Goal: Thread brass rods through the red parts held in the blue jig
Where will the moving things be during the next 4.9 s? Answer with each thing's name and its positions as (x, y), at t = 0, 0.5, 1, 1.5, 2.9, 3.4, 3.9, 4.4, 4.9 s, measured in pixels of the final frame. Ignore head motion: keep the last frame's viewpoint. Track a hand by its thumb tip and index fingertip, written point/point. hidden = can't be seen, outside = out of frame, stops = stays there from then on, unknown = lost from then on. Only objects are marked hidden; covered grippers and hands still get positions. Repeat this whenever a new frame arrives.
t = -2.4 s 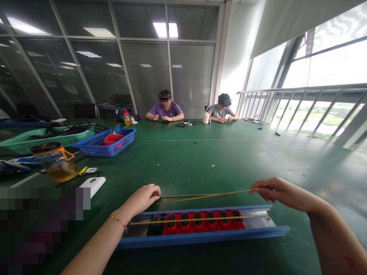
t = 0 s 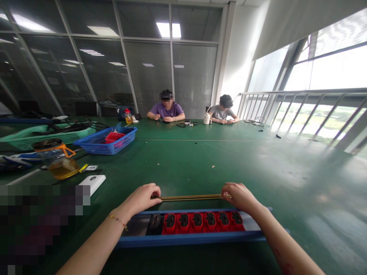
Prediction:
thin brass rod: (192, 196) (192, 197) (192, 189) (197, 211) (194, 215) (195, 205) (194, 193) (193, 198) (192, 199)
thin brass rod: (192, 198) (192, 198) (192, 190) (197, 213) (189, 218) (189, 218) (189, 218) (187, 211) (210, 196)
thin brass rod: (192, 199) (192, 199) (192, 191) (197, 214) (191, 221) stops
left hand: (162, 200)/(159, 199) (158, 198)/(161, 200) (163, 193)/(165, 193) (161, 212)/(155, 219) (152, 214)/(149, 220) (152, 197)/(154, 201) (155, 185)/(157, 187) (158, 198)/(157, 201) (158, 199)/(157, 201)
right hand: (225, 195)/(224, 198) (229, 198)/(223, 197) (234, 193)/(230, 194) (241, 215)/(242, 217) (244, 218)/(242, 213) (245, 219)/(243, 213) (248, 217)/(246, 214) (240, 201)/(236, 206) (256, 186)/(251, 190)

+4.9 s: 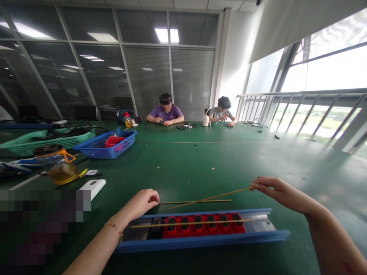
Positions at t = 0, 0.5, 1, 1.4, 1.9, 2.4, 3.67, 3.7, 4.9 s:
thin brass rod: (193, 202) (192, 200) (192, 200) (192, 200) (192, 200) (192, 200) (197, 213) (197, 213) (195, 217)
thin brass rod: (210, 198) (193, 204) (191, 202) (190, 202) (192, 204) (192, 202) (197, 215) (196, 215) (195, 220)
thin brass rod: (192, 223) (192, 223) (194, 221) (190, 206) (195, 207) (192, 203) (197, 217) (196, 218) (195, 222)
left hand: (159, 202)/(158, 205) (160, 211)/(156, 213) (153, 221)/(150, 227) (147, 204)/(145, 210) (158, 208)/(157, 211) (159, 203)/(161, 201) (162, 212)/(157, 217) (161, 213)/(157, 217) (156, 223)/(156, 222)
right hand: (255, 187)/(250, 191) (230, 201)/(231, 203) (226, 202)/(228, 202) (229, 202)/(228, 197) (231, 202)/(228, 197) (230, 198)/(226, 200) (242, 217)/(242, 219) (241, 217)/(241, 218) (237, 218)/(238, 217)

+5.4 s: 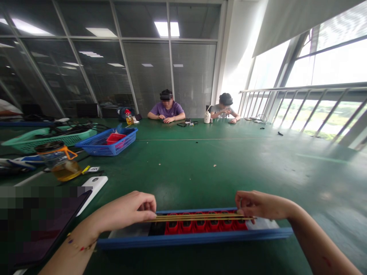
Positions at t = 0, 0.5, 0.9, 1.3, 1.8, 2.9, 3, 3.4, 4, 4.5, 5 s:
thin brass rod: (197, 215) (197, 212) (195, 199) (185, 183) (190, 190) stops
thin brass rod: (196, 217) (191, 217) (191, 217) (191, 217) (191, 217) (215, 194) (213, 193) (192, 194) stops
thin brass rod: (196, 219) (194, 220) (194, 220) (194, 220) (194, 220) (194, 220) (194, 220) (194, 220) (194, 219) (197, 213) (180, 196)
left hand: (156, 216)/(154, 217) (154, 209)/(152, 213) (150, 190)/(152, 188) (143, 184)/(143, 183) (157, 190)/(157, 192) (157, 193)/(158, 197) (157, 193)/(158, 197) (158, 186)/(157, 191) (148, 221)/(149, 221) (149, 207)/(146, 216) (136, 193)/(133, 196)
right hand: (241, 213)/(240, 211) (242, 215)/(240, 212) (245, 215)/(243, 211) (247, 216)/(248, 217) (247, 215)/(248, 218) (259, 186)/(256, 190) (254, 186)/(253, 190) (235, 193)/(233, 195) (230, 196)/(225, 197) stops

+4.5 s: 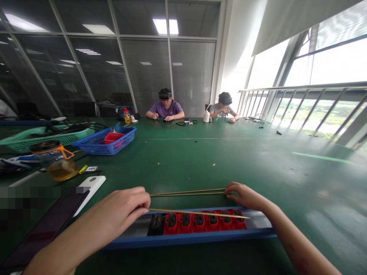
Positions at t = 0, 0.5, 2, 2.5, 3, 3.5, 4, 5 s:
thin brass rod: (188, 192) (188, 192) (195, 185) (198, 210) (195, 215) (195, 205) (192, 197) (179, 188)
thin brass rod: (189, 194) (189, 194) (195, 185) (198, 212) (194, 217) (189, 217) stops
thin brass rod: (196, 213) (179, 196) (195, 186) (197, 213) (194, 218) (191, 220) stops
left hand: (148, 207)/(144, 216) (134, 193)/(131, 196) (158, 190)/(159, 192) (156, 215)/(151, 222) (153, 216)/(151, 218) (151, 196)/(150, 199) (144, 187)/(148, 182) (143, 182)/(142, 182)
right hand: (229, 196)/(225, 197) (230, 194)/(227, 196) (232, 186)/(230, 189) (245, 211)/(246, 211) (242, 215)/(239, 210) (241, 215)/(238, 210) (241, 215)/(237, 210) (245, 216)/(245, 217)

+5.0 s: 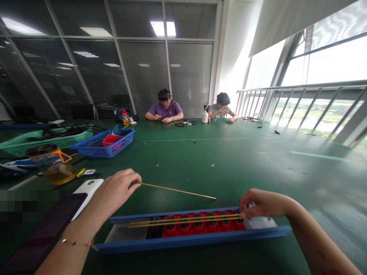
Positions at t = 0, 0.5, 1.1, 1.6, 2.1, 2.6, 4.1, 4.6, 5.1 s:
thin brass rod: (177, 190) (188, 192) (188, 194) (190, 194) (189, 194) (189, 194) (189, 194) (189, 194) (191, 193)
thin brass rod: (186, 219) (187, 218) (192, 205) (221, 188) (207, 190) (191, 196) (188, 199) (188, 199) (192, 198)
thin brass rod: (189, 222) (189, 222) (189, 222) (189, 222) (189, 222) (189, 222) (181, 194) (192, 202) (192, 199)
left hand: (140, 184)/(140, 184) (154, 194)/(153, 197) (156, 196)/(156, 200) (155, 196)/(155, 201) (157, 196)/(156, 200) (160, 191)/(156, 195) (138, 194)/(136, 197) (159, 205)/(157, 210) (160, 201)/(162, 199)
right hand: (243, 217)/(244, 218) (244, 214)/(245, 216) (244, 180)/(246, 189) (267, 167)/(271, 179) (247, 178)/(247, 181) (228, 193)/(228, 195) (229, 194)/(226, 195) (229, 193)/(227, 195) (228, 196)/(223, 192)

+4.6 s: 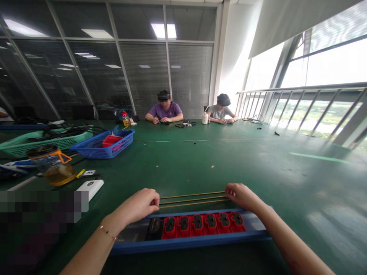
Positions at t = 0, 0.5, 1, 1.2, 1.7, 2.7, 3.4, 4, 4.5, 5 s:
thin brass rod: (190, 195) (191, 195) (193, 199) (196, 189) (196, 210) (192, 217) (189, 209) (183, 199) (166, 182) (187, 188)
thin brass rod: (190, 200) (191, 199) (193, 200) (196, 190) (197, 212) (190, 220) (187, 220) (187, 220) (187, 220) (187, 215)
thin brass rod: (192, 203) (192, 201) (193, 201) (196, 191) (197, 214) (191, 223) stops
left hand: (158, 206)/(156, 211) (160, 202)/(162, 200) (158, 202)/(162, 204) (163, 196)/(165, 198) (162, 213)/(156, 223) (148, 220)/(144, 226) (143, 203)/(140, 207) (127, 189)/(131, 181) (131, 181)/(133, 176) (153, 189)/(154, 192)
right hand: (228, 194)/(226, 196) (227, 198)/(222, 193) (233, 199)/(227, 198) (234, 191)/(232, 193) (240, 210)/(245, 218) (240, 219)/(240, 218) (241, 219)/(240, 217) (246, 220)/(247, 217) (246, 219)/(247, 218) (244, 203)/(246, 209)

